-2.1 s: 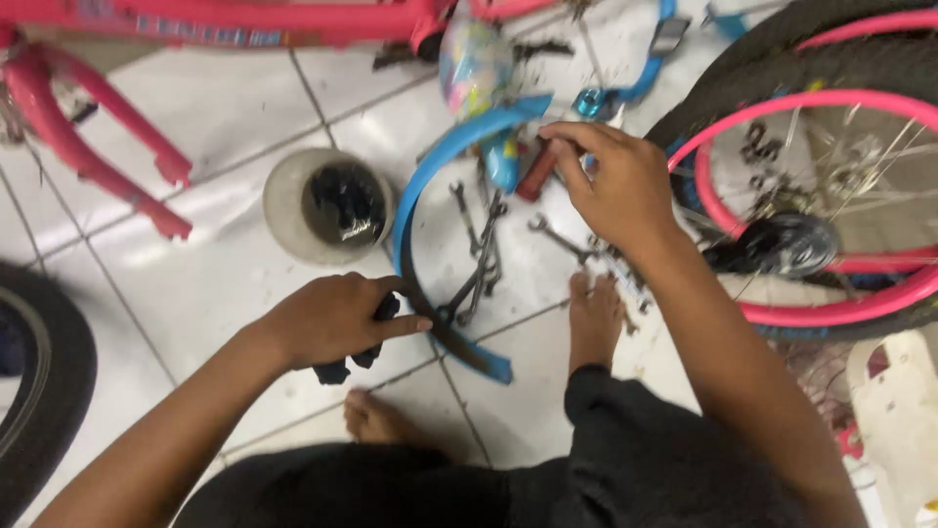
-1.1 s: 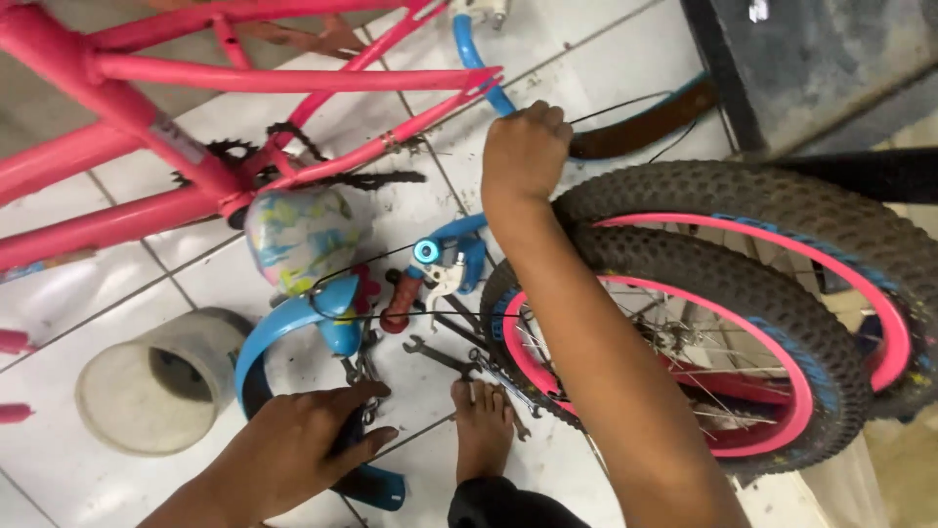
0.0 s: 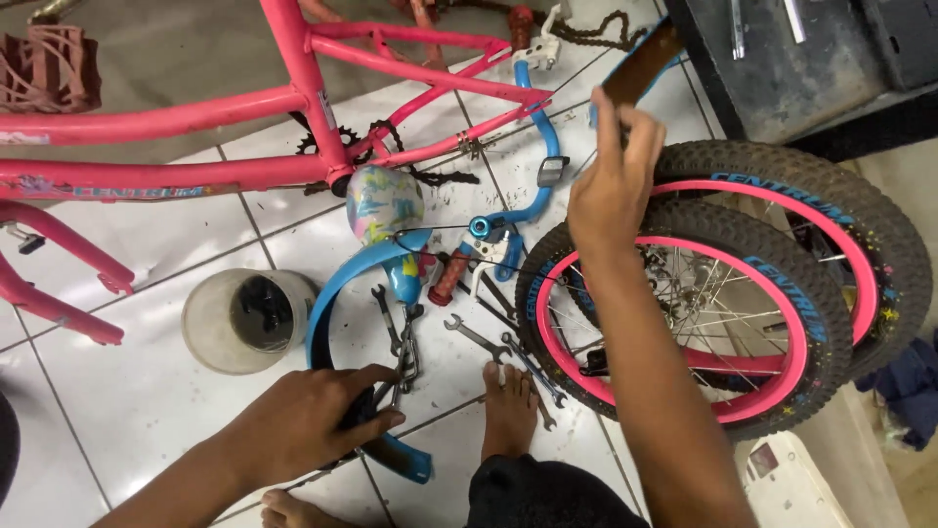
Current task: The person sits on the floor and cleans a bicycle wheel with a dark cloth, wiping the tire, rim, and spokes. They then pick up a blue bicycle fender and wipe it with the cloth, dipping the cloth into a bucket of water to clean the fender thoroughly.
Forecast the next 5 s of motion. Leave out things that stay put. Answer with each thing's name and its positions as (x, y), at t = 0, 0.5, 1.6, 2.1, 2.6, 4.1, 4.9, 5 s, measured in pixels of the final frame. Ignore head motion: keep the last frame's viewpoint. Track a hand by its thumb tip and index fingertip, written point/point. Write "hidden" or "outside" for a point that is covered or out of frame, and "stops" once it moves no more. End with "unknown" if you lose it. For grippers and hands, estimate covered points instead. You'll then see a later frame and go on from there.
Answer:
short blue bicycle fender with wire stays: (640, 67) (629, 99) (648, 82) (584, 127) (607, 107) (617, 104) (275, 452) (227, 482)
larger navy cloth: (356, 411) (405, 312) (518, 208) (537, 242) (534, 247) (612, 213) (330, 499) outside
left hand: (393, 420)/(385, 389) (425, 312)/(419, 300) (600, 113)/(577, 135) (613, 195)/(578, 107) (641, 134)/(602, 94) (587, 172)/(547, 136) outside/(105, 478) outside/(120, 494)
right hand: (604, 155)/(593, 89) (564, 143)/(559, 121) (551, 246)/(555, 209) (549, 282)/(548, 260) (536, 293)/(531, 257) (634, 237)/(635, 202) (326, 468)/(319, 458) (290, 517)/(253, 510)

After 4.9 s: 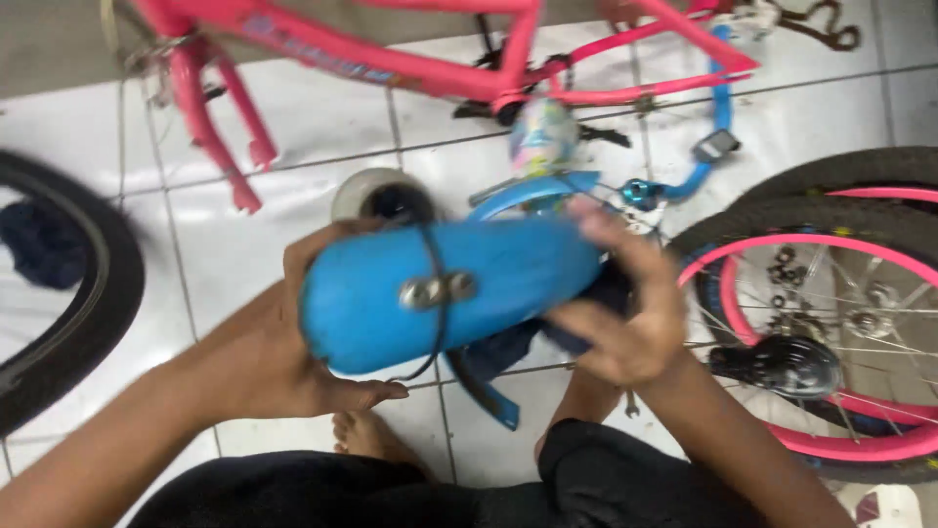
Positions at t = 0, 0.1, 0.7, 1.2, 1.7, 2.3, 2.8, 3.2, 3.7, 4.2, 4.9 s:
short blue bicycle fender with wire stays: (462, 282) (379, 301) (300, 276) (219, 276) (287, 265) (343, 251) stops
larger navy cloth: (535, 330) (405, 354) (255, 345) (237, 324) (341, 288) (360, 284) (390, 305) (399, 337) (431, 290) hidden hidden
small wet dark cloth: (396, 205) (396, 205) (396, 205) (396, 205) (396, 205) (396, 205) (396, 205) (396, 205) (396, 205) (396, 205) (359, 166)
left hand: (385, 411)/(365, 227) (329, 426)/(315, 265) (237, 313)/(271, 248) (135, 253)/(204, 223) (223, 208)/(283, 196) (297, 191)/(319, 209) (292, 248)/(286, 243) (242, 326)/(223, 275) (283, 299)/(279, 273) (302, 260)/(291, 262) (309, 260)/(300, 263)
right hand: (530, 305)/(544, 288) (461, 341)/(436, 321) (321, 333)/(311, 320) (316, 322)/(289, 310) (385, 312)/(376, 281) (399, 315)/(399, 275) (427, 315)/(429, 280) (413, 348)/(421, 293) (445, 301)/(468, 271) (329, 206)/(314, 182) (356, 178)/(381, 157)

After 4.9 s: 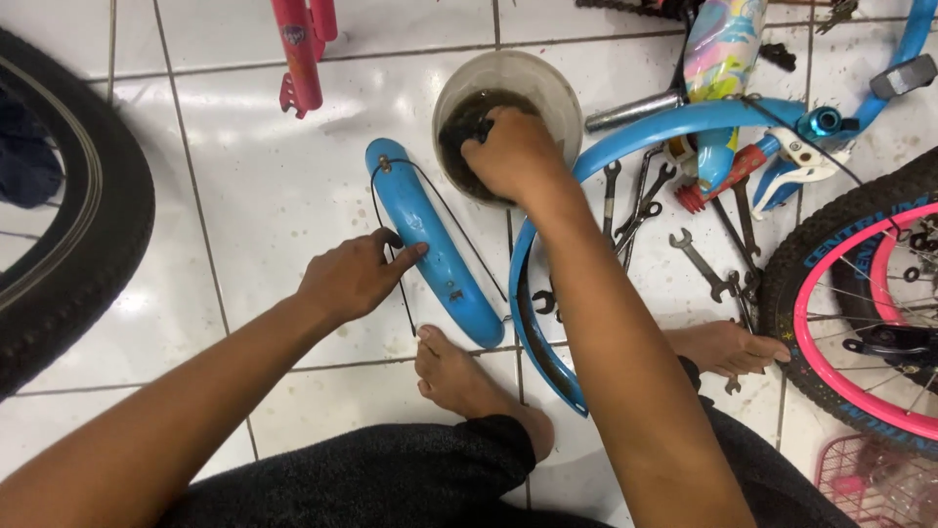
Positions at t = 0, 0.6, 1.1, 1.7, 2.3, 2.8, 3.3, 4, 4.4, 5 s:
small wet dark cloth: (472, 132) (498, 125) (481, 127) (488, 123) (479, 136) (484, 129) (482, 132) (477, 130) (487, 123) (495, 123)
right hand: (476, 147)/(495, 122) (478, 143)/(512, 117) (466, 149)/(465, 115) (481, 147)/(478, 113) (465, 116)/(474, 146) (477, 107)/(474, 138) (481, 132)/(466, 98) (476, 111)/(469, 141) (483, 97)/(476, 147) (488, 93)/(476, 143)

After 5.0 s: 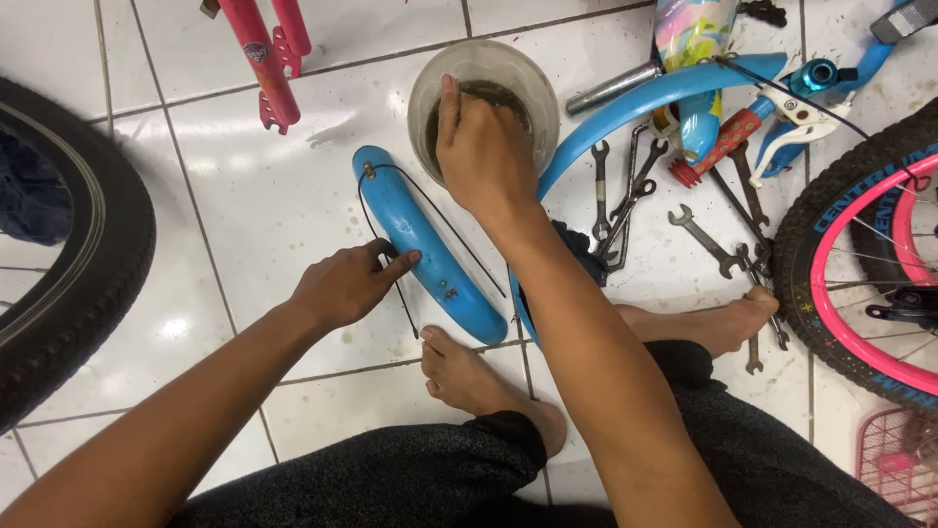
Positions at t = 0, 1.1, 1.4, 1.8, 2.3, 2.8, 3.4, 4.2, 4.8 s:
short blue bicycle fender with wire stays: (424, 246) (424, 246) (424, 246) (424, 246) (424, 246) (429, 251) (442, 268) (461, 277) (456, 269)
small wet dark cloth: (465, 117) (464, 117) (466, 116) (470, 116) (460, 131) (516, 137) (529, 148) (505, 123) (508, 107)
left hand: (416, 259)/(386, 260) (415, 256)/(385, 258) (416, 258)/(385, 258) (404, 243)/(377, 250) (363, 196)/(339, 205) (407, 209)/(369, 208) (401, 210)/(419, 249) (384, 193)/(444, 234) (396, 191)/(444, 231)
right hand: (451, 87)/(449, 140) (451, 85)/(448, 137) (451, 85)/(450, 134) (453, 84)/(450, 134) (434, 105)/(448, 144) (464, 145)/(544, 77) (480, 154)/(509, 144) (480, 88)/(470, 116) (500, 70)/(478, 121)

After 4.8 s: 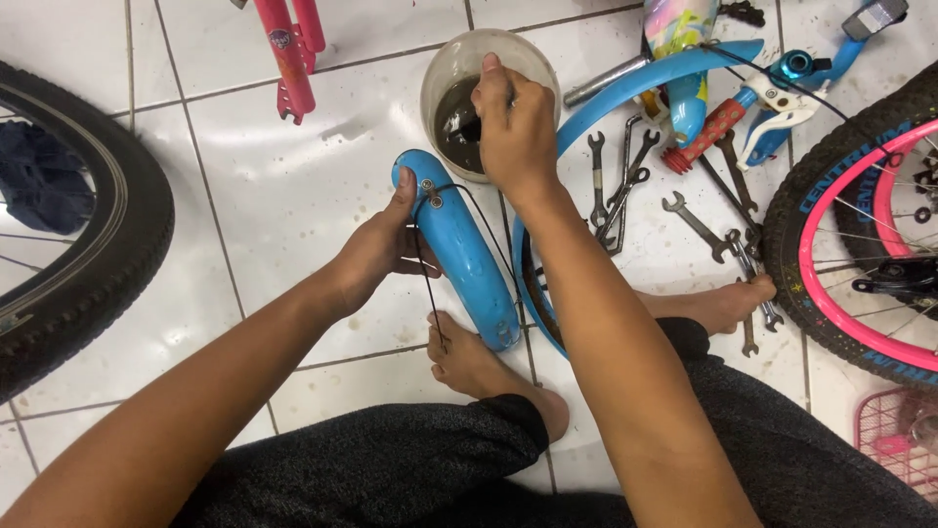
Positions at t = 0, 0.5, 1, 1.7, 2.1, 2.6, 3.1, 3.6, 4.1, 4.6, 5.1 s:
short blue bicycle fender with wire stays: (459, 249) (464, 254) (475, 267) (548, 300) (555, 299) (535, 314) (542, 291) (546, 302) (549, 278) (551, 283) (562, 292)
small wet dark cloth: (501, 100) (506, 104) (480, 89) (608, 207) (611, 242) (559, 249) (586, 232) (576, 246) (559, 306) (592, 266) (602, 249)
left hand: (404, 173)/(447, 221) (409, 180)/(451, 226) (425, 195)/(459, 262) (527, 237)/(542, 298) (527, 215)/(538, 276) (510, 266)/(552, 260) (505, 247)/(558, 233) (540, 246)/(544, 269) (528, 239)/(549, 246) (531, 239)/(546, 254) (543, 250)/(558, 264)
right hand: (493, 64)/(475, 116) (497, 70)/(477, 119) (474, 94)/(479, 63) (616, 222)/(608, 179) (600, 263)/(601, 213) (547, 278)/(530, 254) (568, 265)/(561, 227) (557, 264)/(537, 238) (558, 330)/(540, 313) (588, 286)/(571, 267) (604, 277)/(579, 257)

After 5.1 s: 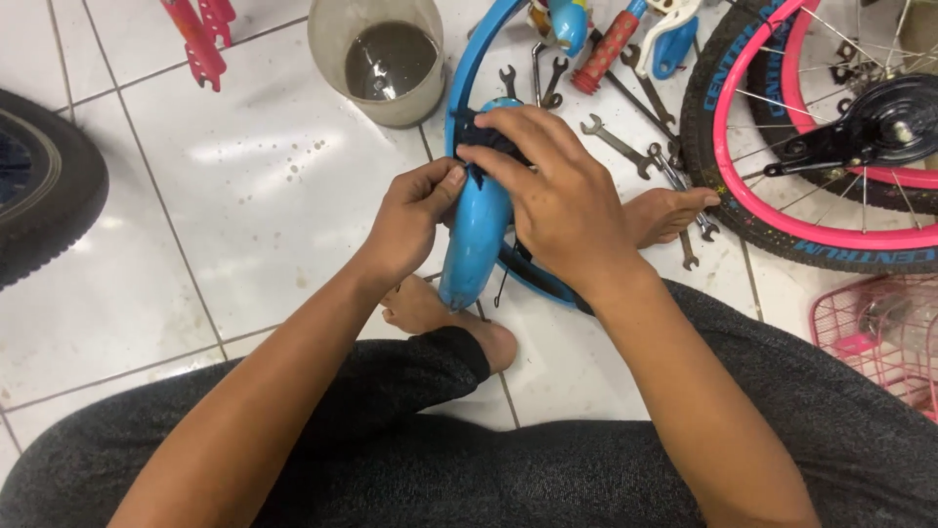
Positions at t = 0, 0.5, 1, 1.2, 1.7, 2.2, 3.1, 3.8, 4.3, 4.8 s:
short blue bicycle fender with wire stays: (481, 208) (484, 211) (472, 209) (463, 204) (442, 181) (425, 186) (426, 180) (405, 195) (342, 151) (259, 179)
small wet dark cloth: (491, 144) (512, 137) (516, 143) (480, 155) (436, 252) (422, 272) (443, 232) (470, 245) (442, 214) (432, 213)
left hand: (459, 173)/(478, 187) (459, 178)/(477, 196) (447, 172)/(468, 186) (437, 166)/(454, 185) (405, 150)/(432, 169) (386, 157)/(416, 168) (381, 148)/(412, 159) (387, 148)/(435, 134) (296, 113)/(372, 89) (118, 131)/(225, 75)
right hand: (501, 174)/(469, 152) (523, 171)/(503, 152) (521, 174)/(494, 155) (485, 189)/(458, 175) (434, 264)/(417, 262) (425, 280)/(414, 287) (442, 244)/(427, 257) (469, 266)/(473, 247) (440, 244)/(433, 198) (446, 246)/(428, 198)

